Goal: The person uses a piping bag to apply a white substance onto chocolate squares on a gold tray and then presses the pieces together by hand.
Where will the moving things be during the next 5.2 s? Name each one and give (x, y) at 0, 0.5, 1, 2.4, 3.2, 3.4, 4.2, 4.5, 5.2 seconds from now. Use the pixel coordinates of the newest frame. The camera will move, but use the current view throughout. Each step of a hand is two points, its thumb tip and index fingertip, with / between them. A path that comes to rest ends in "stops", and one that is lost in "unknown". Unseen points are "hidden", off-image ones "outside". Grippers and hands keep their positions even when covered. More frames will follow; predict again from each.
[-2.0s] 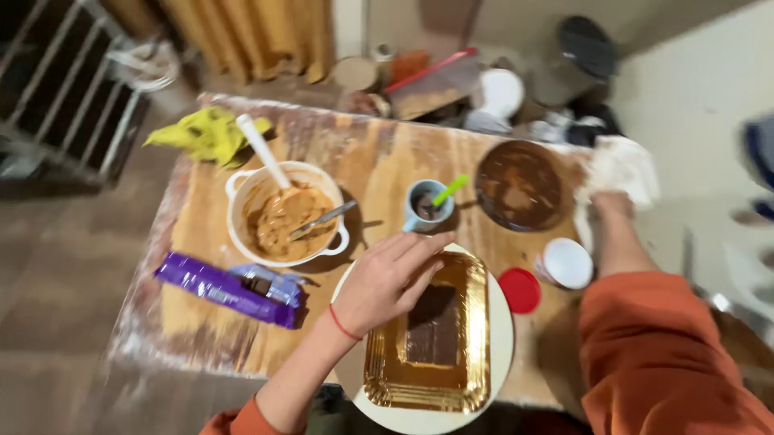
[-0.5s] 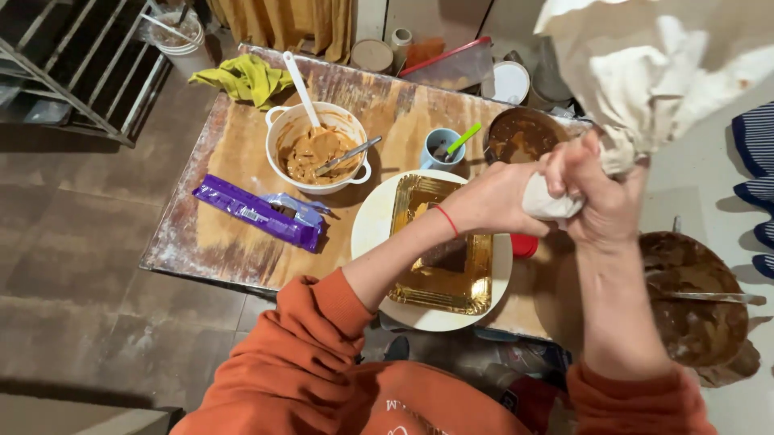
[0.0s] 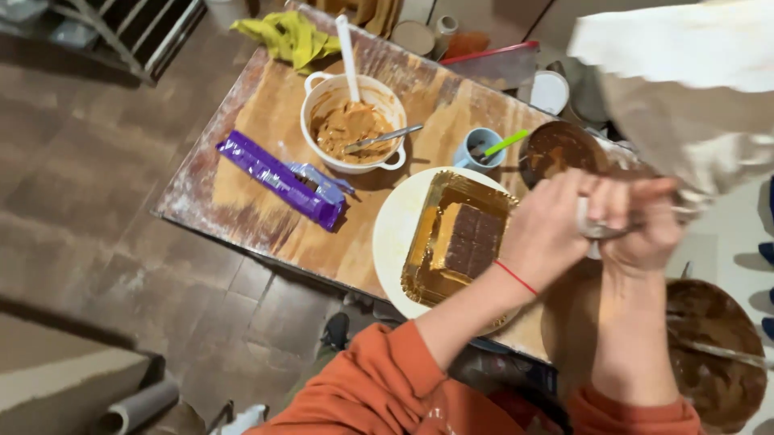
white cloth piping bag: (677, 193) (625, 174) (608, 163) (607, 167) (606, 169) (608, 171) (648, 188) (646, 193) (640, 189)
left hand: (593, 221)/(583, 193) (545, 204)/(551, 172) (535, 201)/(535, 172) (549, 205)/(536, 182) (550, 206)/(535, 185) (546, 205)/(537, 187) (484, 235)/(480, 208) (485, 230)/(481, 215) (477, 228)/(475, 214)
right hand: (674, 188)/(648, 204) (669, 158)/(630, 206) (638, 147)/(609, 194) (625, 153)/(600, 200) (628, 158)/(604, 202) (633, 159)/(604, 204) (691, 169)/(648, 217) (690, 170)/(645, 221) (683, 167)/(643, 216)

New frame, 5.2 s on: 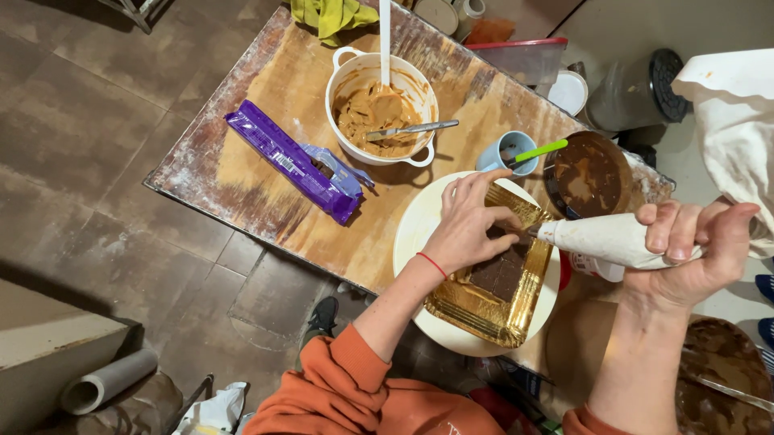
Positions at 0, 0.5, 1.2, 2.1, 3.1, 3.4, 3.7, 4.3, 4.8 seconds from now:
white cloth piping bag: (701, 233) (697, 234) (666, 221) (654, 223) (655, 226) (661, 229) (647, 224) (654, 228) (658, 228)
left hand: (513, 245)/(514, 231) (498, 232)/(503, 214) (484, 226)/(501, 219) (479, 226)/(498, 222) (477, 226)/(496, 220) stops
right hand: (756, 219)/(698, 261) (748, 221)/(692, 259) (688, 208)/(641, 243) (667, 203)/(629, 234) (673, 209)/(624, 249) (682, 212)/(631, 247) (659, 205)/(616, 239) (671, 208)/(624, 242) (673, 210)/(628, 244)

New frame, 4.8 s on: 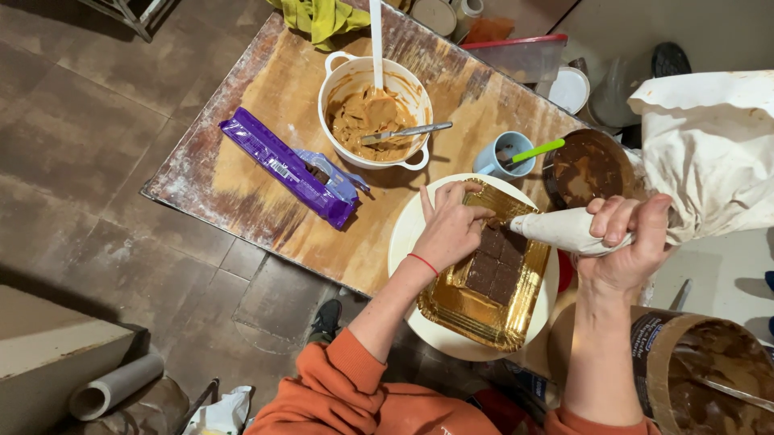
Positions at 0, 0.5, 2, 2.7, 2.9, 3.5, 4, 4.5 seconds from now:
white cloth piping bag: (658, 221) (655, 234) (654, 243) (685, 240) (687, 254) (651, 209) (636, 208) (634, 210)
left hand: (473, 227)/(491, 218) (473, 227)/(490, 220) (471, 222)/(484, 216) (556, 277)/(570, 237) (557, 283)/(573, 243) (484, 246)/(483, 207) (482, 244)/(480, 212) (480, 245)/(480, 218)
right hand: (673, 202)/(628, 239) (668, 213)/(625, 245) (662, 223)/(618, 266) (706, 266)/(654, 245) (659, 283)/(615, 272) (653, 190)/(610, 215) (627, 187)/(599, 217) (621, 189)/(596, 219)

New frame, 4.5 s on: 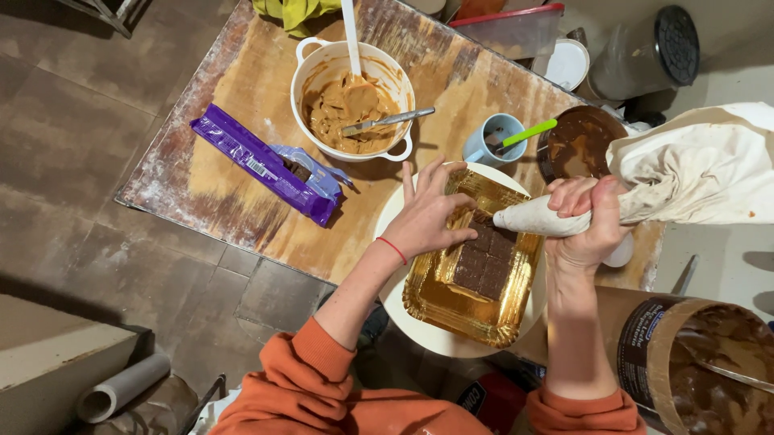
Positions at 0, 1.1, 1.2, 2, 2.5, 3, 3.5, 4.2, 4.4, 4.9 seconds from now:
white cloth piping bag: (629, 202) (636, 208) (637, 208) (631, 211) (644, 221) (657, 225) (669, 227) (707, 245) (738, 268) outside
left hand: (472, 241)/(472, 213) (470, 241)/(470, 214) (470, 241)/(470, 214) (488, 245)/(492, 217) (492, 237)/(490, 224) (495, 238)/(496, 224) (500, 245)/(505, 219) (501, 245)/(499, 234) (514, 241)/(518, 227) (645, 313)/(674, 313)
right hand: (615, 180)/(589, 212) (629, 188)/(597, 220) (631, 188)/(599, 219) (619, 189)/(589, 224) (636, 197)/(600, 233) (650, 200)/(610, 234) (670, 202)/(621, 237) (713, 218)/(653, 252) (744, 243)/(685, 272) outside

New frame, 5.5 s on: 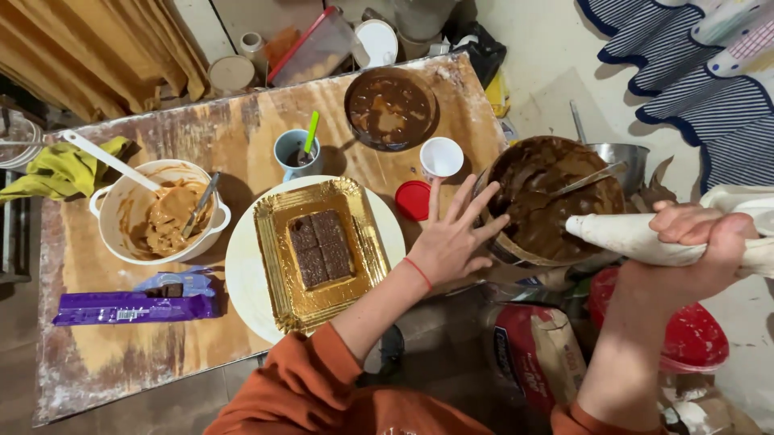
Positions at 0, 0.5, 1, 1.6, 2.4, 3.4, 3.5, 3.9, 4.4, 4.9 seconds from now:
white cloth piping bag: (704, 242) (652, 218) (453, 170) (322, 166) (280, 170) (271, 176) (271, 176) (276, 176) (282, 176) (284, 176)
left hand: (489, 267)/(507, 218) (455, 282)/(463, 235) (267, 288)/(250, 262) (236, 275)/(226, 255) (252, 257)/(240, 239) (258, 260)/(248, 243) (258, 260)/(248, 243) (258, 260)/(248, 242) (262, 259)/(249, 236) (270, 249)/(261, 238)
right hand: (740, 223)/(691, 249) (680, 198)/(638, 231) (451, 160)/(435, 193) (309, 160)/(312, 194) (261, 168)/(272, 196) (250, 172)/(267, 202) (249, 171)/(266, 203) (255, 169)/(272, 202) (263, 168)/(274, 199) (262, 168)/(276, 200)

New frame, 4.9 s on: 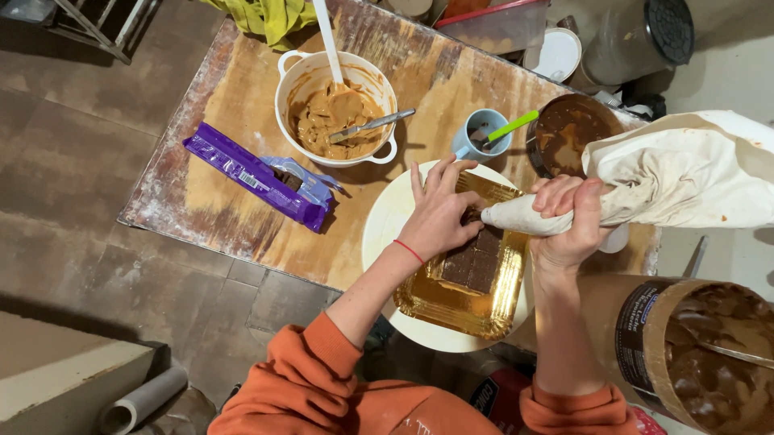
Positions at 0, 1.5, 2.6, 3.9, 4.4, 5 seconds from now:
white cloth piping bag: (614, 203) (653, 219) outside (736, 290) (735, 289) (761, 314)
left hand: (479, 230)/(478, 214) (483, 228)/(481, 215) (627, 366)/(679, 338) (467, 213)/(470, 189) (467, 209)/(464, 193) (490, 197)/(484, 191)
right hand: (599, 181)/(571, 212) (649, 196)/(603, 229) outside (756, 274)/(681, 289) (752, 271)/(675, 287) outside/(701, 305)

